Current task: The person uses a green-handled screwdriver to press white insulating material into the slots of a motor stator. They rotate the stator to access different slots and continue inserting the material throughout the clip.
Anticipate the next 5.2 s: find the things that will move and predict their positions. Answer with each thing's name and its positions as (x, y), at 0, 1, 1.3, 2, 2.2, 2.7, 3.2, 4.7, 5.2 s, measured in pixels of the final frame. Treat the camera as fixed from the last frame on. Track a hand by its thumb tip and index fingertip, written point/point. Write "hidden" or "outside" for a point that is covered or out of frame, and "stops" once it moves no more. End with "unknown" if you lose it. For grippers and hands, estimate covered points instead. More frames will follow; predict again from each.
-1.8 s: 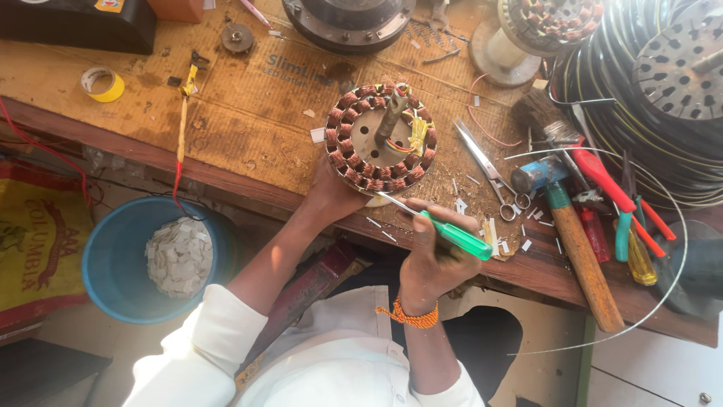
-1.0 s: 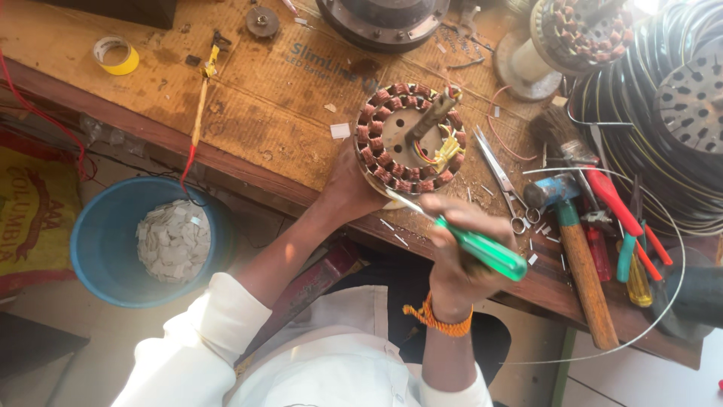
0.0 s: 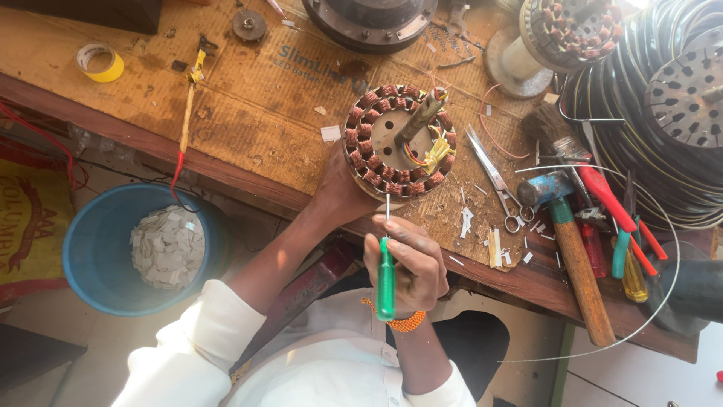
green-handled screwdriver: (386, 265) (481, 252) (431, 267) (500, 218) (515, 229) (487, 245) (514, 183) (507, 237) (498, 229)
copper-wound stator with yellow leads: (400, 140) (395, 140) (392, 138) (391, 139) (390, 144) (392, 144) (389, 145) (388, 165) (385, 171)
left hand: (404, 188)/(393, 140) (404, 195)/(395, 148) (402, 197)/(392, 148) (400, 192)/(391, 149) (397, 193)/(389, 153) (395, 194)/(390, 155) (394, 190)/(392, 157) (365, 204)/(377, 180) (362, 212)/(376, 179)
right hand: (369, 236)/(396, 241) (469, 241)/(477, 235) (415, 234)/(433, 237) (492, 213)/(491, 202) (513, 226)/(511, 214) (465, 220)/(478, 218) (507, 177)/(503, 164) (496, 232)/(505, 228) (493, 223)/(498, 220)

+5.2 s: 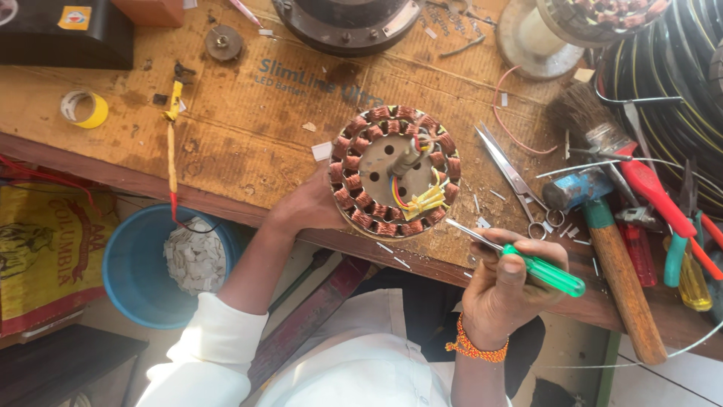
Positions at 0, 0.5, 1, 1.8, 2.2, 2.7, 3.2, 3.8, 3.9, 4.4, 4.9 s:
green-handled screwdriver: (520, 259) (490, 284) (525, 237) (513, 211) (517, 212) (490, 229) (546, 187) (544, 170) (538, 164) (513, 206) (522, 100)
copper-wound stator with yellow leads: (394, 171) (397, 167) (389, 166) (386, 167) (387, 171) (382, 170) stops
left hand: (372, 218)/(384, 181) (371, 221)/(383, 177) (366, 219)/(379, 177) (364, 228)/(379, 182) (360, 224)/(374, 180) (356, 222)/(368, 183) (353, 220)/(368, 188) (352, 222)/(367, 188) (353, 220)/(368, 187) (353, 221)/(368, 187) (357, 216)/(371, 179)
right hand: (511, 256)/(521, 242) (467, 262)/(493, 252) (492, 230)/(518, 211) (508, 205)/(510, 194) (505, 204)/(509, 193) (468, 207)/(488, 195) (546, 185)/(538, 171) (523, 167)/(527, 147) (530, 161)/(528, 141) (485, 183)/(502, 173) (512, 103)/(509, 84)

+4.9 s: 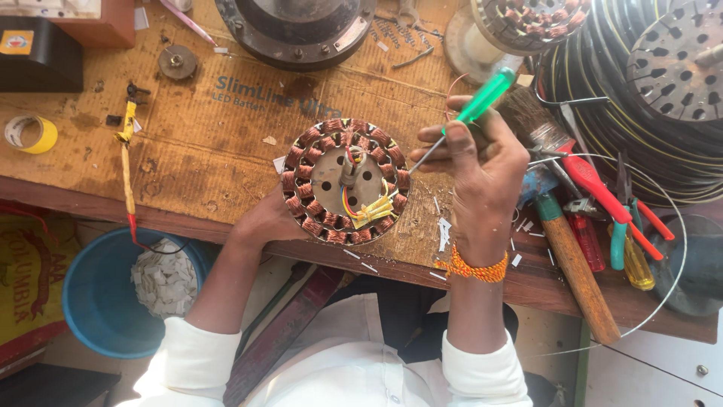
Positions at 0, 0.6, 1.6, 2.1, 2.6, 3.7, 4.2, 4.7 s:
green-handled screwdriver: (468, 114) (526, 162) (439, 153) (494, 215) (459, 214) stops
copper-wound stator with yellow leads: (346, 181) (345, 180) (347, 176) (350, 170) (343, 193) (358, 196) stops
cream plastic spool stand: hidden hidden hidden (350, 230) (351, 243) (356, 214) stops
left hand: (328, 231)/(338, 194) (327, 224)/(336, 189) (330, 213)/(343, 190) (333, 209)/(345, 182) (334, 228)/(327, 188) (327, 272)/(325, 264) (349, 351)/(346, 354) (318, 204)/(319, 127)
right hand: (456, 120)/(455, 99) (509, 162)/(517, 141) (415, 157)/(430, 132) (489, 225)/(494, 204) (527, 218)/(527, 211) (563, 224)/(559, 213) (555, 221)/(549, 212) (555, 218)/(551, 211)

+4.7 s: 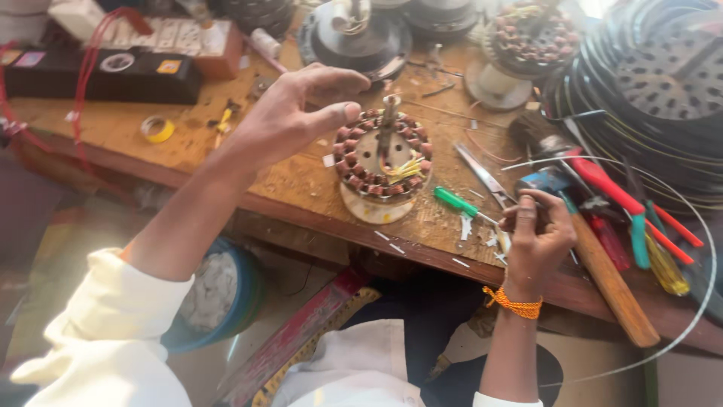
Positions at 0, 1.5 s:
copper-wound stator with yellow leads: (383, 155) (287, 93)
left hand: (360, 114)/(365, 82) (290, 63)/(280, 49)
right hand: (525, 196)/(523, 194) (500, 194)/(497, 192)

